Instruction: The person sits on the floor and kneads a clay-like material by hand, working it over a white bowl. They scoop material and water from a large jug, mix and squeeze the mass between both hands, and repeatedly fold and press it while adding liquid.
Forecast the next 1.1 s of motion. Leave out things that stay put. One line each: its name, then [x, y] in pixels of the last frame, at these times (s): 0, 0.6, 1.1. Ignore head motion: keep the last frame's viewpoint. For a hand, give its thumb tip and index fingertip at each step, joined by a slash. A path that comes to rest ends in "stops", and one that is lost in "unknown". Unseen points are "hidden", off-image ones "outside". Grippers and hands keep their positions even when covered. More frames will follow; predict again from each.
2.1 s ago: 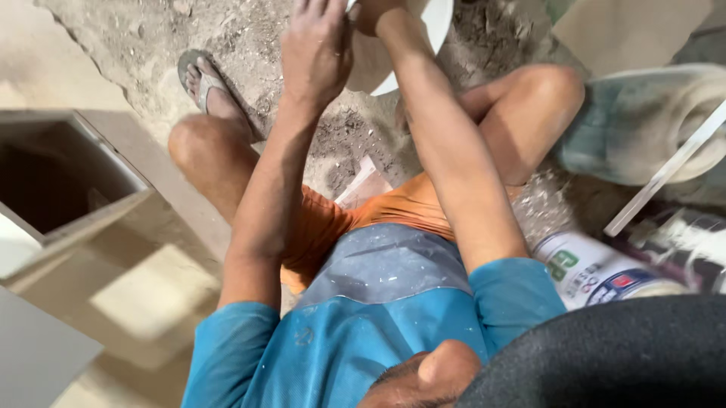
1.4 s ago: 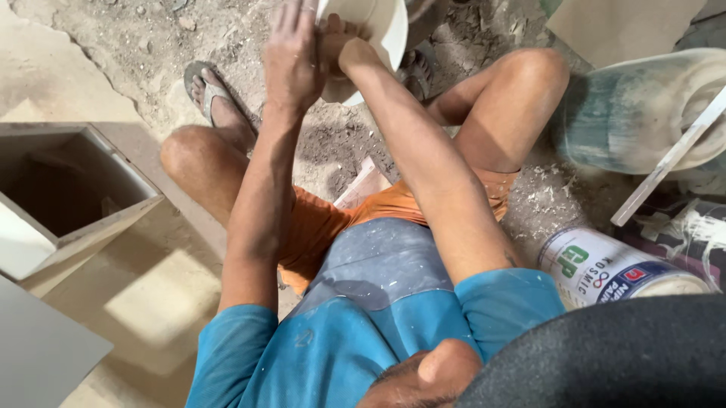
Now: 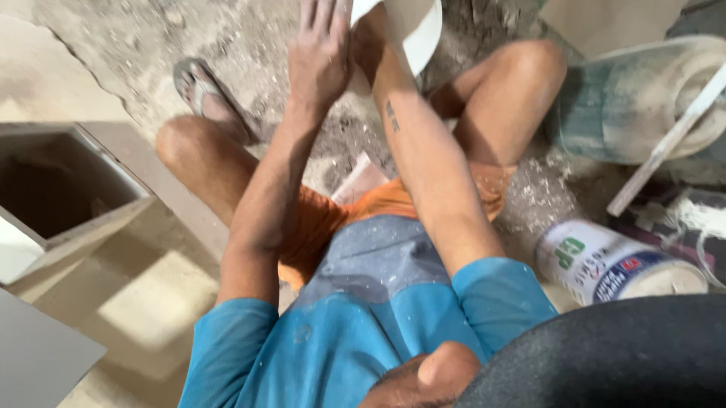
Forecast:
white plastic container: [397, 25] [371, 30] outside
crumpled beige rag: hidden [398, 100] [395, 73]
left hand: [341, 30]/outside [321, 7]/outside outside
right hand: outside [399, 120]/[393, 126] [401, 94]/[395, 72]

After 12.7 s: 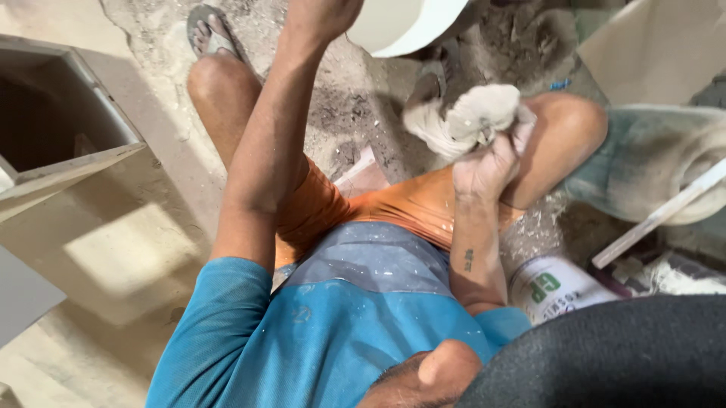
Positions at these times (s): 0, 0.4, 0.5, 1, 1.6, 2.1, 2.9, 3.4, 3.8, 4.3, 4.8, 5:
white plastic container: hidden [407, 8] [397, 7] [440, 15] [439, 40] [442, 14] outside outside outside [434, 7] [446, 18] [452, 11]
crumpled beige rag: [471, 117] [473, 48] [443, 33] hidden hidden hidden [425, 106] [476, 110] [473, 69] [517, 85] hidden hidden
right hand: [493, 125]/[517, 103] [484, 47]/[497, 19] [444, 31]/outside outside [390, 3]/outside [371, 7]/outside [448, 108]/[439, 90] [508, 109]/[507, 85] [459, 56]/[468, 52] [532, 76]/[531, 67] [428, 4]/outside [414, 12]/outside

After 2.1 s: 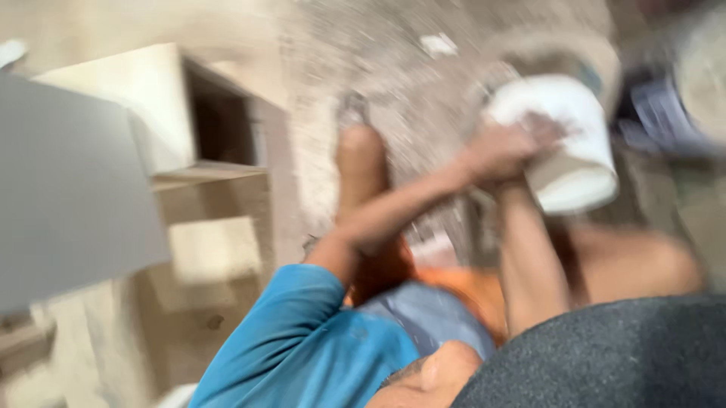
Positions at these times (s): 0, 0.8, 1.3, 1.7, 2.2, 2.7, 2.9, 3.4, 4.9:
white plastic container: [556, 142] [535, 105] [533, 103] [562, 118] [552, 135] [562, 144] [567, 141] [565, 158] [552, 185]
crumpled beige rag: hidden [521, 209] [571, 225] [575, 190] [619, 212] hidden hidden hidden [479, 258]
left hand: [550, 152]/[578, 128] [503, 83]/[513, 62] [474, 89]/[492, 74] [518, 128]/[516, 86] [516, 118]/[545, 77] [518, 145]/[576, 104] [509, 137]/[572, 98] [510, 154]/[567, 113] [509, 167]/[561, 143]
right hand: [491, 124]/[493, 111] [543, 216]/[538, 199] [605, 232]/[607, 212] [564, 177]/[573, 176] [635, 208]/[636, 201] [542, 133]/[544, 113] [527, 136]/[533, 114] [508, 144]/[521, 117] [477, 272]/[480, 267]

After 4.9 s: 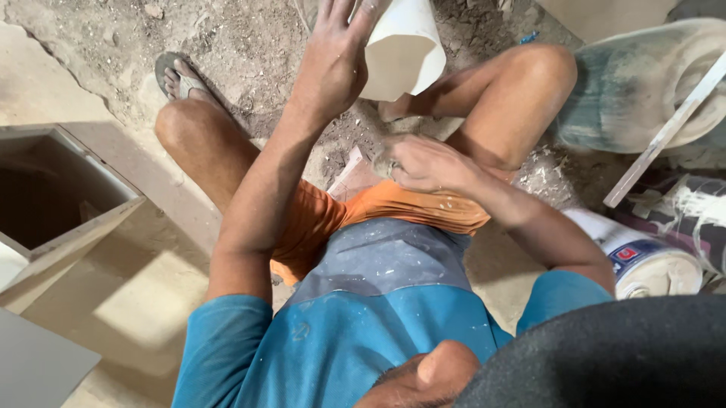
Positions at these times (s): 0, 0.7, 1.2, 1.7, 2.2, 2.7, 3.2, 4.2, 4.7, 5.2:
white plastic container: [397, 43] [386, 38] [365, 42] [350, 40] [353, 37] outside outside outside [330, 85] [322, 113]
crumpled beige rag: [380, 153] [369, 142] [360, 133] [356, 104] [351, 74] [395, 152] [404, 68] [437, 64] [385, 97] [362, 119]
left hand: [349, 47]/outside [324, 43]/outside [301, 18]/outside [301, 15]/outside [302, 11]/outside outside outside outside [35, 3]/outside unknown
right hand: [384, 168]/[386, 160] [338, 59]/[332, 21] [379, 150]/[363, 129] [311, 12]/[308, 21] [364, 102]/[348, 81] [405, 141]/[397, 140] [399, 13]/[427, 24] [434, 18]/[429, 15] [374, 61]/[375, 65] [351, 96]/[360, 87]

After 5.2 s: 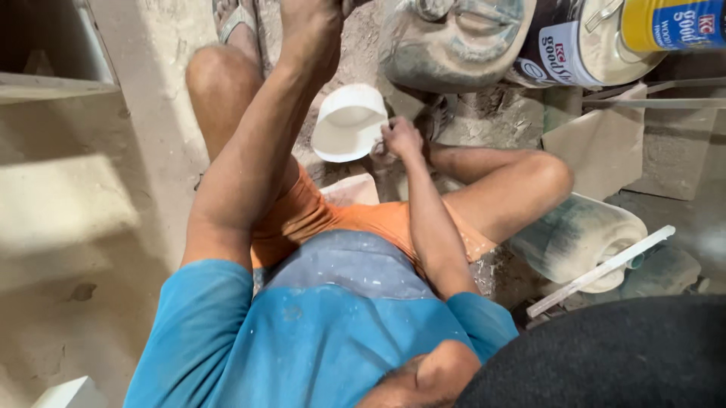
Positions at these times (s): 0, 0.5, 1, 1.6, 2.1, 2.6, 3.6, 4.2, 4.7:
white plastic container: [349, 122] [349, 98] [384, 93] [387, 101] [387, 112] [384, 104] [384, 82] [395, 85] [390, 92]
crumpled beige rag: [380, 147] hidden hidden [469, 105] [466, 104] hidden hidden [482, 98] [483, 100]
right hand: [383, 124]/[392, 121] [387, 106]/[390, 107] [438, 113]/[438, 96] [462, 117]/[450, 101] [443, 113]/[452, 107] [446, 109]/[458, 104] [445, 111]/[456, 106] [458, 109]/[470, 98] [461, 110]/[469, 97]

